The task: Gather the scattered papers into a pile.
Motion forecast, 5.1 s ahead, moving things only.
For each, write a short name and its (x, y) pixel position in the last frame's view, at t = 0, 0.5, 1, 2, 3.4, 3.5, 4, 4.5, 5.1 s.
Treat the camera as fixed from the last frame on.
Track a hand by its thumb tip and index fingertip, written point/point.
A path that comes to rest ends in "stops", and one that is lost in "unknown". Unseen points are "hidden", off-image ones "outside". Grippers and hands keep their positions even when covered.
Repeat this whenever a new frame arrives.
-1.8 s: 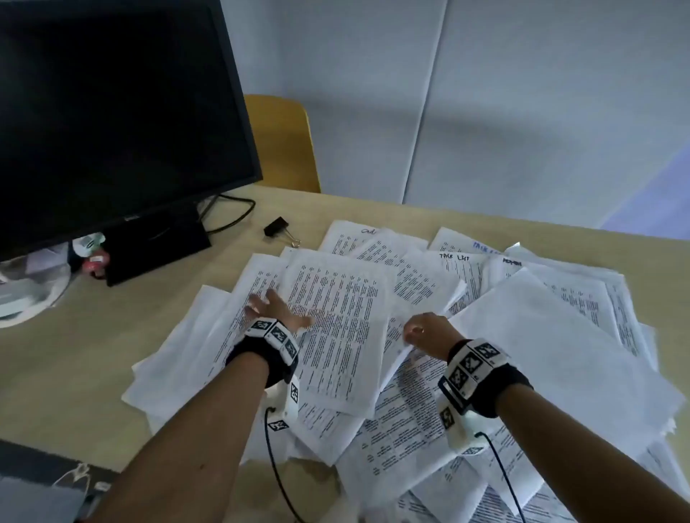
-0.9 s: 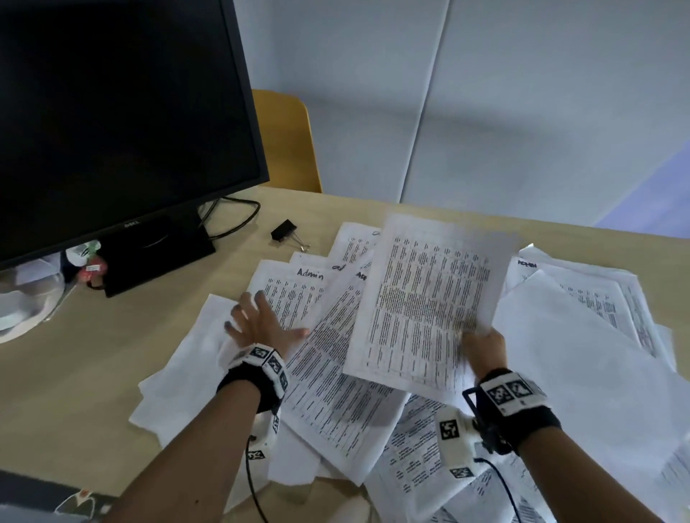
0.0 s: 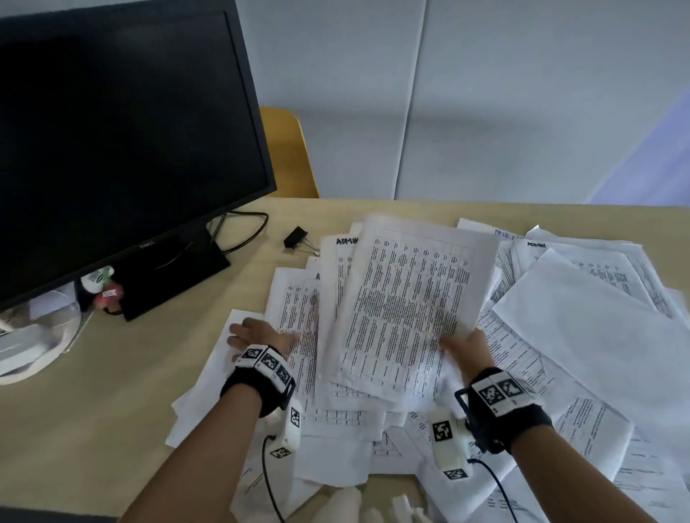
stack of printed table sheets: (408, 311) (349, 315) (422, 282) (408, 305) (384, 261) (393, 252) (439, 233) (420, 265) (401, 299)
printed sheet with blank back: (213, 377) (213, 377) (213, 377) (213, 377) (213, 377) (213, 377) (314, 357) (310, 221) (323, 310)
left hand: (300, 335)/(248, 327) (296, 300)/(301, 311) (341, 304)/(325, 300) (326, 298)/(332, 290) (343, 278)/(330, 262) (340, 325)/(320, 295) (302, 298)/(298, 282) (299, 195)/(291, 210) (385, 319)/(396, 319)
right hand: (439, 346)/(441, 339) (381, 334)/(386, 306) (438, 301)/(452, 312) (444, 324)/(445, 323) (425, 281)/(427, 284) (437, 276)/(437, 279) (472, 267)/(475, 260) (450, 279)/(450, 267) (419, 312)/(415, 302)

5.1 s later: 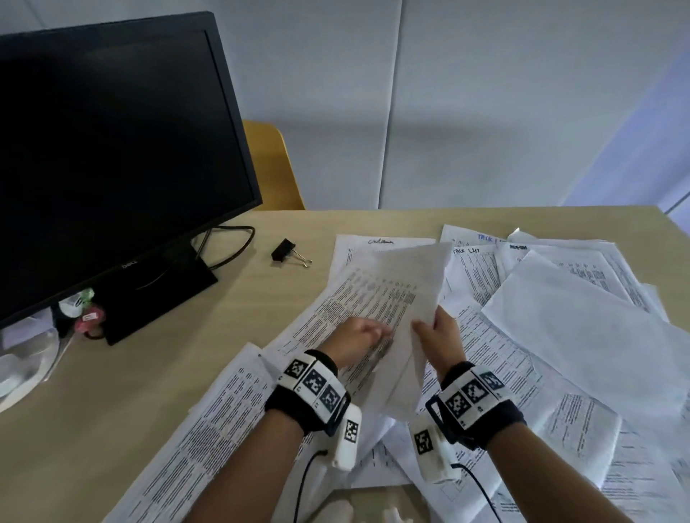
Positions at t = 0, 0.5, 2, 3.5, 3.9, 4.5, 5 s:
stack of printed table sheets: (394, 307) (373, 341) (373, 384) (386, 372) (389, 286) (401, 276) (398, 260)
left hand: (379, 329)/(390, 327) (274, 381)/(233, 343) (337, 300)/(327, 304) (331, 327)/(324, 322) (335, 270)/(327, 262) (355, 216)/(318, 189) (335, 235)/(327, 221)
right hand: (413, 320)/(408, 310) (438, 343)/(438, 329) (421, 351)/(420, 345) (433, 320)/(435, 323) (438, 272)/(444, 270) (455, 231)/(501, 179) (462, 267)/(469, 260)

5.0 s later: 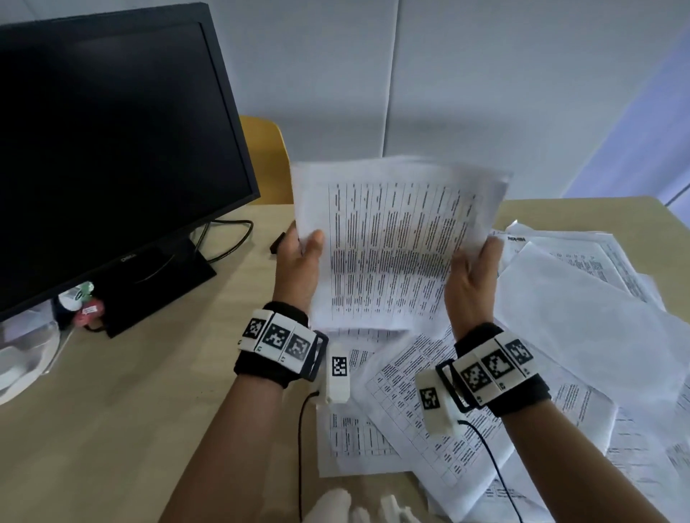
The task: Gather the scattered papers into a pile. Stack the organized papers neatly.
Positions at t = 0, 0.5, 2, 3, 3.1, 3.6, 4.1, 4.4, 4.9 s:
stack of printed table sheets: (394, 248) (383, 261) (270, 347) stops
printed sheet with blank back: (593, 324) (593, 324) (593, 324) (465, 314) (461, 336) (443, 338) hidden hidden hidden
printed sheet headed "ADMIN" in capitals: (577, 257) (577, 257) (577, 257) (577, 257) (577, 257) (594, 296) (487, 315) (466, 329) (468, 329)
printed table sheets: hidden hidden hidden hidden hidden hidden (580, 295) (571, 275) (563, 236)
left hand: (331, 223)/(323, 210) (321, 268)/(313, 261) (431, 354)/(396, 316) (397, 296)/(406, 326) (406, 283)/(399, 310) (404, 319)/(389, 320) (430, 277)/(404, 298) (410, 326)/(394, 322) (411, 325)/(399, 320)
right hand: (458, 256)/(465, 248) (435, 305)/(437, 285) (511, 344)/(516, 302) (536, 259)/(528, 252) (529, 280)/(518, 277) (546, 316)/(545, 302) (456, 299)/(450, 333) (547, 306)/(580, 293) (600, 240)/(590, 244)

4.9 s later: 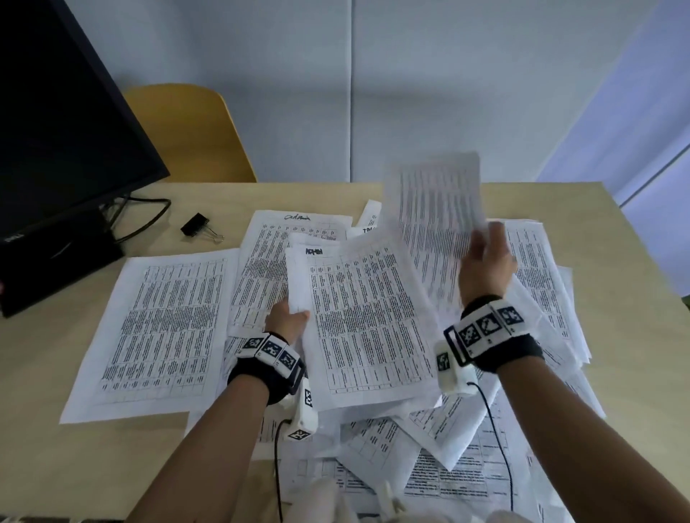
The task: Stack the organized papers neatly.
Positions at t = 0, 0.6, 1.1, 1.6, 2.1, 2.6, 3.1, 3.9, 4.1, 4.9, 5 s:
printed sheet headed "admin": (270, 259) (270, 259) (270, 259) (270, 259) (270, 259) (270, 259) (270, 259) (256, 273) (250, 270) (219, 233) (218, 204)
printed table sheets: (433, 226) (367, 287) (366, 264) (345, 260) (333, 254) (139, 284) (105, 336) (57, 331) stops
left hand: (305, 312)/(300, 306) (292, 276)/(291, 300) (312, 254)/(308, 247) (302, 241)/(286, 224) (293, 270)/(288, 252) (119, 265)/(122, 251) (98, 331)/(97, 325) (233, 336)/(217, 293) (219, 324)/(206, 286) (225, 329)/(236, 297) (232, 302)/(224, 279)
right hand: (482, 232)/(477, 234) (423, 252)/(417, 261) (413, 279)/(415, 282) (416, 260)/(416, 237) (411, 270)/(407, 253) (262, 295)/(270, 300) (220, 340)/(230, 325) (295, 303)/(299, 306) (294, 313)/(299, 321) (283, 272)/(295, 238) (284, 248)/(293, 232)

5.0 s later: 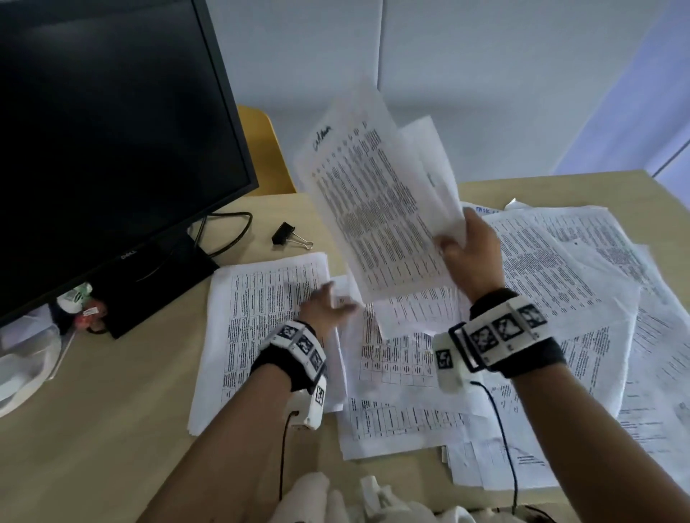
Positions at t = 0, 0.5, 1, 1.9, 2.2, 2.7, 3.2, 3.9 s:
printed sheet headed "admin": (375, 199) (396, 143) (389, 212) (279, 138) (287, 251) (283, 329) (270, 269) (289, 254)
left hand: (365, 298)/(337, 281) (331, 198)/(330, 184) (330, 219)/(327, 207) (238, 331)/(201, 315) (224, 327)/(198, 325) (235, 316)/(216, 318) (230, 276)/(225, 291) (233, 258)/(226, 244)
right hand: (440, 236)/(443, 222) (445, 221)/(471, 205) (456, 237)/(466, 242) (378, 193)/(371, 199) (365, 271)/(359, 274) (341, 333)/(349, 325) (310, 285)/(312, 271) (333, 280)/(347, 270)

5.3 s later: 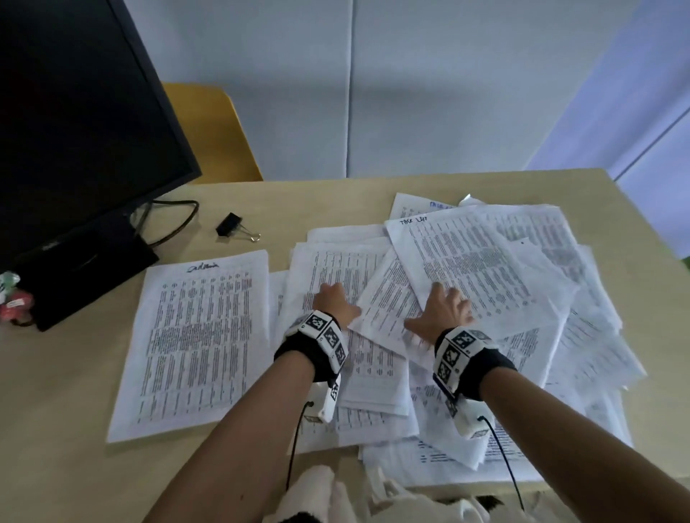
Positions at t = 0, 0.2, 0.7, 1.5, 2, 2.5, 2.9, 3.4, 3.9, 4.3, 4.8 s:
printed sheet headed "TASK LIST": (472, 270) (473, 267) (488, 272) (451, 259) (452, 276) (478, 275) (434, 245) (423, 141) (398, 223) (385, 224) (290, 204)
printed table sheet: (329, 280) (329, 280) (329, 280) (329, 280) (354, 309) (403, 279) hidden hidden hidden hidden hidden
left hand: (358, 307)/(345, 301) (391, 307)/(375, 296) (421, 299)/(388, 310) (381, 285)/(383, 269) (337, 304)/(273, 300) (361, 275)/(355, 276) (389, 213)/(381, 224) (361, 164)/(354, 156) (381, 201)/(349, 187) (344, 230)/(335, 216) (220, 213)/(211, 200)
right hand: (409, 325)/(431, 291) (447, 312)/(443, 301) (463, 284)/(461, 253) (483, 273)/(496, 279) (486, 288)/(492, 286) (479, 293)/(474, 296) (457, 262)/(461, 255) (468, 175)/(488, 144) (440, 218)/(450, 206) (430, 235)/(437, 223) (364, 252)/(368, 266)

